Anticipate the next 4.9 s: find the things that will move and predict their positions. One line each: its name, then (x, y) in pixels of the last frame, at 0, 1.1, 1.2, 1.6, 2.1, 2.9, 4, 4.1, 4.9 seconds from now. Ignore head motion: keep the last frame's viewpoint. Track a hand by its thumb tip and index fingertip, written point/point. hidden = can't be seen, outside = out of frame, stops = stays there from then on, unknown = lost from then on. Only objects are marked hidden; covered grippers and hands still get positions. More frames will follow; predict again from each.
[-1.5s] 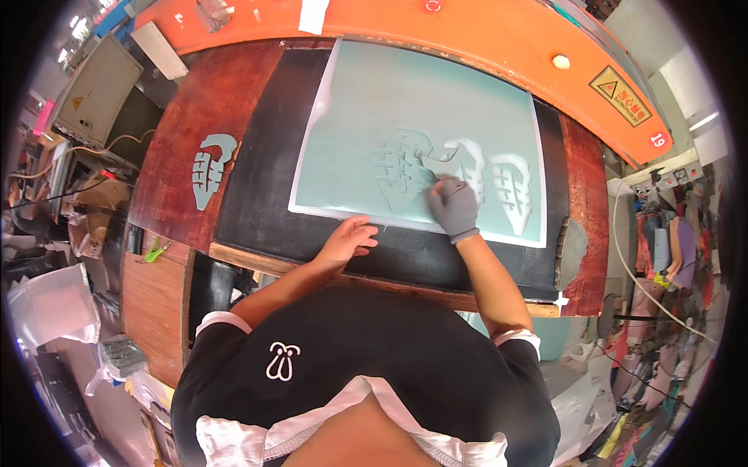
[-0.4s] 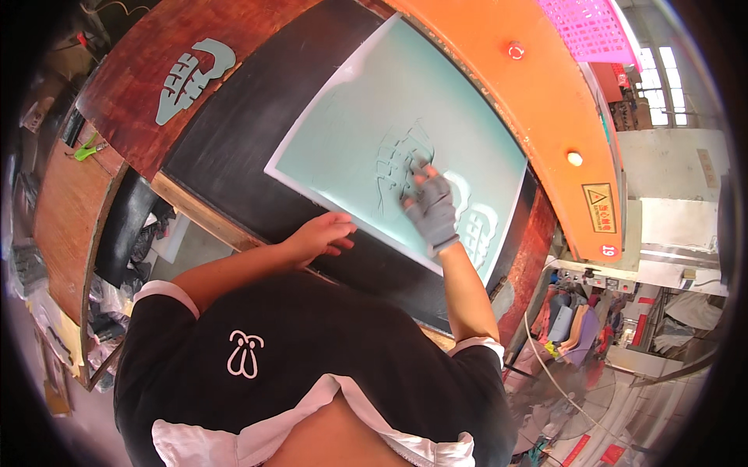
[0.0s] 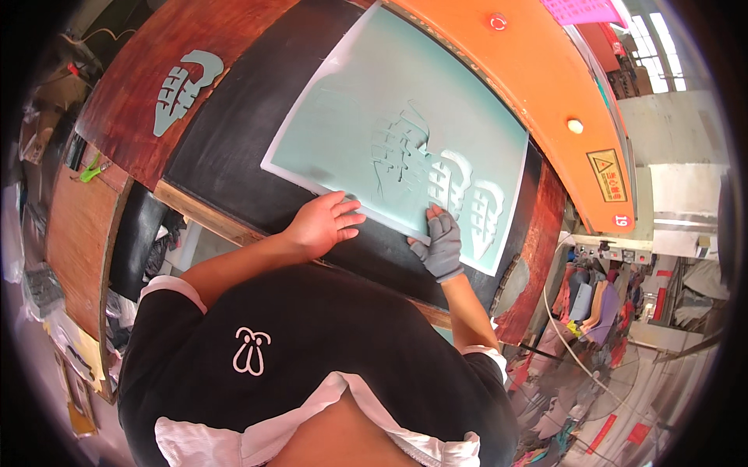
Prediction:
light teal material sheet: (407, 134) (399, 150) (398, 152) (407, 145) (400, 140) (411, 148) (397, 141) (385, 142) (370, 117)
teal cut-out shoe pieces: (404, 146) (404, 146) (404, 146) (389, 170) (465, 92) (306, 177) (485, 70) (463, 70) (190, 76)
left hand: (342, 194)/(351, 196) (345, 227)/(355, 224) (345, 226)/(356, 223) (350, 208)/(368, 216) (352, 202)/(366, 210) (285, 179)/(306, 174) (283, 198)/(282, 181) (271, 188)/(258, 163) (278, 189)/(276, 178)
right hand: (410, 239)/(428, 210) (411, 271)/(427, 265) (404, 253)/(418, 231) (381, 213)/(385, 199) (512, 84)/(506, 83) (311, 201)/(309, 174) (520, 64)/(513, 64) (505, 62)/(497, 60) (179, 121)/(183, 95)

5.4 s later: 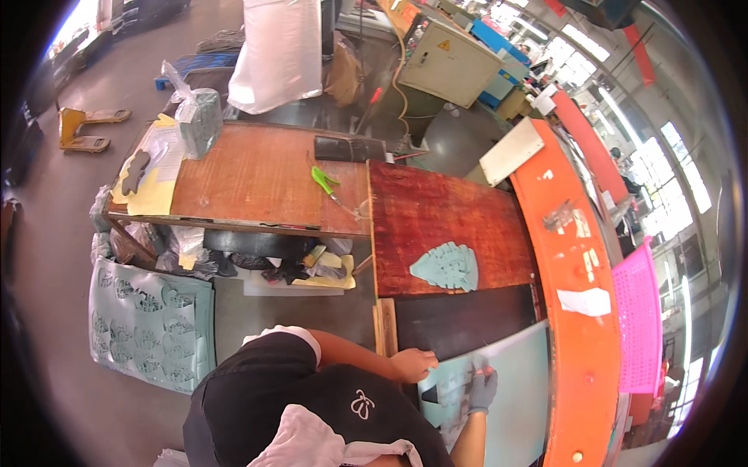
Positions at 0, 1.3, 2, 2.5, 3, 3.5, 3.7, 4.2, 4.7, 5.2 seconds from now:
light teal material sheet: (503, 403) (506, 393) (469, 413) (480, 431) (470, 430) (470, 426) stops
gray metal cutting die: hidden hidden outside outside outside outside outside outside outside (479, 401)
left hand: (425, 374)/(433, 369) (422, 285)/(430, 267) (429, 344)/(429, 336) (409, 360)/(404, 360) (425, 362)/(440, 346) (432, 379)/(446, 363) (441, 371)/(453, 357) (438, 380)/(448, 365) (438, 378)/(448, 370) (437, 381)/(448, 378)
right hand: (479, 370)/(485, 365) (470, 285)/(478, 280) outside outside outside outside outside outside outside (493, 396)/(501, 401)

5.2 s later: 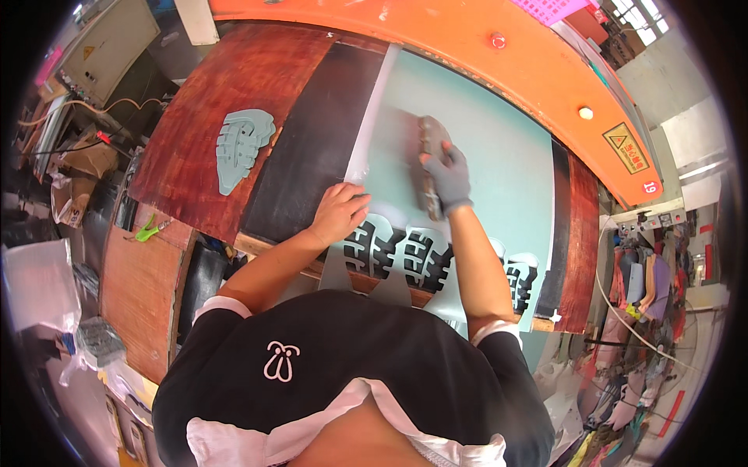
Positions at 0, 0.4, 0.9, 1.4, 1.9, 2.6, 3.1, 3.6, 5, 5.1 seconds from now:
light teal material sheet: (450, 187) (450, 187) (450, 187) (450, 187) (449, 206) (396, 349) stops
gray metal cutting die: (432, 163) (411, 159) (405, 161) (385, 150) (385, 150) (385, 150) (385, 150) (385, 150) (432, 277) (421, 285)
sliding wooden press table with black cutting board: (397, 169) (397, 169) (397, 169) (397, 169) (406, 174) (401, 210) (412, 197) (394, 242) (361, 341) (361, 341)
left hand: (364, 211)/(368, 198) (366, 203)/(369, 191) (393, 118)/(389, 108) (311, 220)/(311, 209) (309, 222)/(295, 232) (293, 207)/(286, 216) (293, 200)/(285, 204) (293, 306)/(285, 313) (327, 338)/(327, 327) (326, 338)/(326, 328)
right hand: (425, 160)/(444, 146) (414, 160)/(433, 149) (403, 212)/(425, 177) (463, 289)/(475, 282) (459, 271)/(466, 267) (518, 265)/(522, 263) (531, 267)/(530, 266) (519, 337)/(519, 335) (392, 337)/(418, 313) (384, 333)/(411, 314)

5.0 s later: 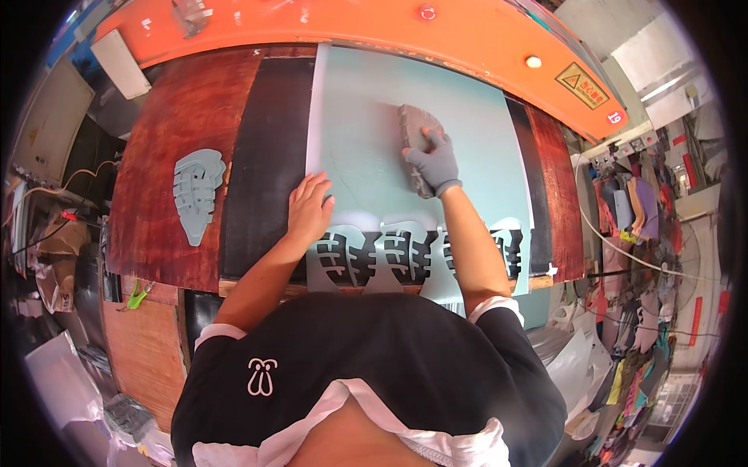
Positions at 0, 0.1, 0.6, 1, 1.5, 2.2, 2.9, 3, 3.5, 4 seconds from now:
light teal material sheet: (411, 175) (411, 175) (411, 175) (411, 175) (411, 175) (422, 208) (412, 238) stops
gray metal cutting die: (421, 146) (413, 158) (409, 155) (408, 152) (405, 160) stops
sliding wooden press table with black cutting board: (368, 173) (368, 173) (368, 173) (368, 173) (368, 173) (395, 220) (401, 244) (400, 237) (393, 244) (391, 316)
left hand: (330, 201)/(328, 184) (329, 201)/(327, 184) (327, 198)/(325, 182) (327, 197)/(324, 181) (311, 230)/(305, 211) (288, 254)/(279, 264) (276, 244)/(273, 253) (278, 242)/(272, 251) (284, 263)/(276, 271) (306, 371)/(302, 380)
right hand: (406, 151)/(422, 131) (395, 169)/(415, 142) (391, 172)/(410, 147) (389, 168)/(409, 142) (438, 209)/(452, 195) (452, 253)/(454, 249) (517, 237)/(517, 237) (517, 233)/(516, 234) (517, 249)/(515, 249) (517, 327)/(521, 319)

